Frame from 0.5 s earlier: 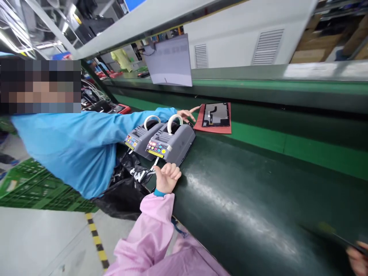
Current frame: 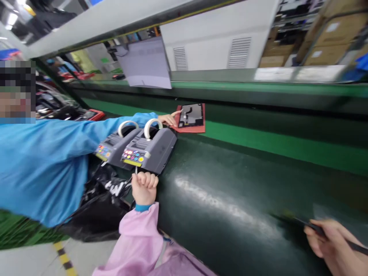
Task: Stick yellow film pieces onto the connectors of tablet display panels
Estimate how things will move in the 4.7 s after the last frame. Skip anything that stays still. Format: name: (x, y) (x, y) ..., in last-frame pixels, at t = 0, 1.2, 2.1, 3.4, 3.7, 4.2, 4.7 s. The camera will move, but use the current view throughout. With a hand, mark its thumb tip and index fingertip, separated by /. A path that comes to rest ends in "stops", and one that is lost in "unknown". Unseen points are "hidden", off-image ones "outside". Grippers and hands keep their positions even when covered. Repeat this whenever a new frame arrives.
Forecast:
black tweezers: (328, 234) hidden (342, 169) (275, 196) (273, 195) (276, 191) (273, 190)
tablet display panel: hidden outside (262, 142) (243, 166) stops
pink bubble wrap bag: hidden outside (244, 134) (239, 153) stops
small yellow film piece: (289, 215) hidden (301, 139) (244, 192) stops
white tape strip: (136, 170) (261, 163) (217, 133) hidden (230, 187) stops
left hand: (135, 172)/(144, 187) (272, 177)/(279, 155) (242, 135)/(216, 125) (228, 189)/(248, 183) (228, 187)/(248, 182) stops
right hand: (321, 223)/(313, 224) outside (347, 164)/(319, 162) (267, 189)/(274, 202) (266, 189)/(272, 201) (266, 186)/(273, 197) (262, 186)/(270, 196)

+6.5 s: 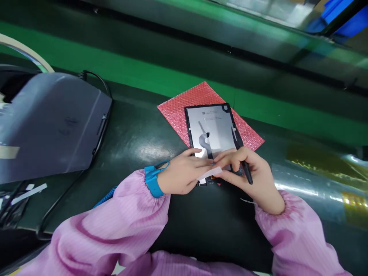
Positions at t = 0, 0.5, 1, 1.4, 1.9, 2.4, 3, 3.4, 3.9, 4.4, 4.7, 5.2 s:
black tweezers: (243, 157) (243, 154) (293, 133) (226, 130) (222, 130) (222, 130) (227, 146) (228, 123) (239, 141) (263, 116) (255, 122) (240, 130)
tablet display panel: (213, 140) (210, 145) (212, 146) (206, 143) (207, 143) (207, 143) (208, 143) (208, 144) (208, 146) (222, 131) (210, 137) (205, 141)
pink bubble wrap bag: (209, 124) (209, 124) (209, 124) (209, 124) (209, 124) (209, 124) (209, 124) (209, 124) (203, 124) (209, 137) (209, 138) (205, 141)
white tape strip: (209, 173) (214, 172) (259, 138) (202, 151) (200, 149) (200, 149) (200, 145) hidden hidden hidden hidden hidden
left hand: (197, 175)/(220, 171) (195, 175)/(219, 167) (200, 171)/(217, 169) (206, 172)/(208, 164) (203, 172)/(209, 162) (203, 170)/(209, 162) (203, 171)/(209, 162) (201, 169)/(209, 162) (184, 147)/(186, 135) (174, 135)/(181, 119) (169, 130)/(166, 109) (171, 136)/(174, 116)
right hand: (216, 175)/(239, 174) (219, 174)/(240, 171) (243, 147)/(284, 148) (203, 149)/(223, 139) (203, 145)/(215, 140) (203, 144)/(215, 139) (208, 156)/(221, 160) (207, 149)/(214, 148) (223, 140)/(242, 138) (249, 118)/(266, 120) (234, 124)/(249, 124) (224, 135)/(237, 131)

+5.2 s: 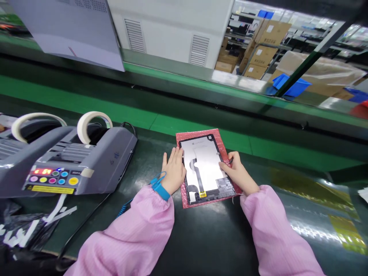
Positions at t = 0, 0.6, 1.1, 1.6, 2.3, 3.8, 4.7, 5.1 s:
black tweezers: (231, 159) (253, 137) (330, 215) (316, 238) (315, 239) (319, 237) (333, 213) (292, 195)
tablet display panel: (206, 168) (226, 124) stops
pink bubble wrap bag: (206, 168) (224, 126) stops
small yellow film piece: hidden hidden (262, 213) (262, 213) (263, 214) (264, 214) (272, 185) (245, 176)
left hand: (180, 165)/(182, 150) (182, 166)/(184, 152) (214, 189)/(223, 184) (261, 226)/(276, 216) (261, 226)/(273, 224) (260, 226)/(272, 223) (255, 208)/(267, 208) (225, 187)/(226, 185)
right hand: (220, 163)/(230, 160) (241, 134)/(258, 136) (346, 214)/(315, 206) (302, 230)/(300, 233) (302, 230)/(299, 232) (299, 225)/(298, 231) (316, 202)/(312, 204) (274, 189)/(272, 188)

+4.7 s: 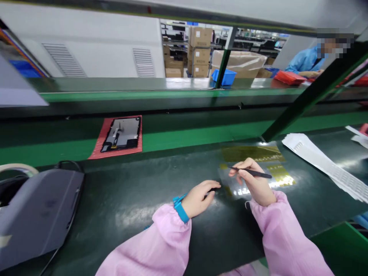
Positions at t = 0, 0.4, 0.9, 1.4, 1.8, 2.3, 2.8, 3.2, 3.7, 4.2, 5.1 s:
black tweezers: (251, 172) (223, 171) (204, 185) (203, 185) (202, 186) (206, 181) (212, 192) (210, 190) (206, 187) (195, 178) (193, 171)
small yellow film piece: (224, 166) (203, 167) (188, 186) (182, 186) (184, 187) (190, 180) (195, 191) (196, 187) (189, 188) (181, 177) (181, 168)
white tape strip: hidden hidden outside outside outside outside outside outside (139, 208) (156, 176) (154, 177)
left hand: (213, 193)/(222, 188) (181, 187)/(186, 184) (180, 189)/(181, 190) (179, 186)/(175, 189) (181, 187)/(177, 190) (165, 181)/(165, 177) (49, 274)/(70, 270) outside (150, 217)/(143, 226) (165, 184)/(165, 193) (162, 185)/(165, 193)
right hand: (238, 169)/(241, 171) (209, 172)/(212, 171) (193, 187)/(195, 187) (191, 189)/(193, 187) (190, 188)/(192, 188) (198, 181)/(198, 183) (202, 194)/(201, 196) (203, 192)/(202, 194) (198, 187)/(199, 191) (186, 177)/(188, 179) (187, 169)/(188, 170)

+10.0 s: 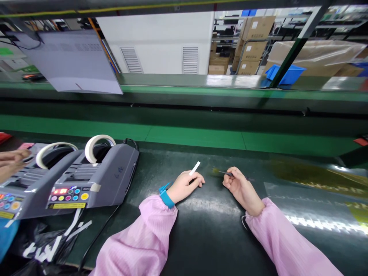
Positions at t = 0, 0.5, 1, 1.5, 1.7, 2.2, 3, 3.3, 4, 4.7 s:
black tweezers: (235, 176) (233, 179) (232, 178) (232, 173) (232, 175) (236, 170) hidden hidden hidden (255, 178)
tablet display panel: hidden hidden hidden hidden hidden outside (341, 134) (338, 135) (243, 128) (212, 166)
pink bubble wrap bag: (362, 142) (362, 142) (362, 142) (362, 142) (362, 142) (362, 142) (346, 139) (335, 135) (241, 139) (203, 171)
small yellow film piece: (216, 171) (212, 174) (213, 174) (215, 168) (215, 166) (213, 160) (326, 125) hidden hidden hidden
white tape strip: (195, 169) (183, 166) (180, 166) (181, 166) (181, 167) (180, 160) (185, 156) (187, 148) (190, 144) (180, 140)
left hand: (202, 178)/(201, 186) (195, 173)/(195, 180) (190, 171)/(192, 175) (193, 172)/(193, 176) (194, 173)/(194, 177) (193, 168)/(193, 170) (196, 163)/(195, 170) (198, 153)/(197, 160) (206, 149)/(205, 139) (195, 147)/(187, 134)
right hand: (231, 170)/(229, 172) (228, 174)/(225, 179) (230, 175)/(225, 173) (233, 172)/(227, 170) (233, 172)/(228, 172) (240, 168)/(230, 168) (313, 145)/(304, 144) (317, 137)/(313, 140) (234, 137)/(231, 135) (245, 172)/(253, 184)

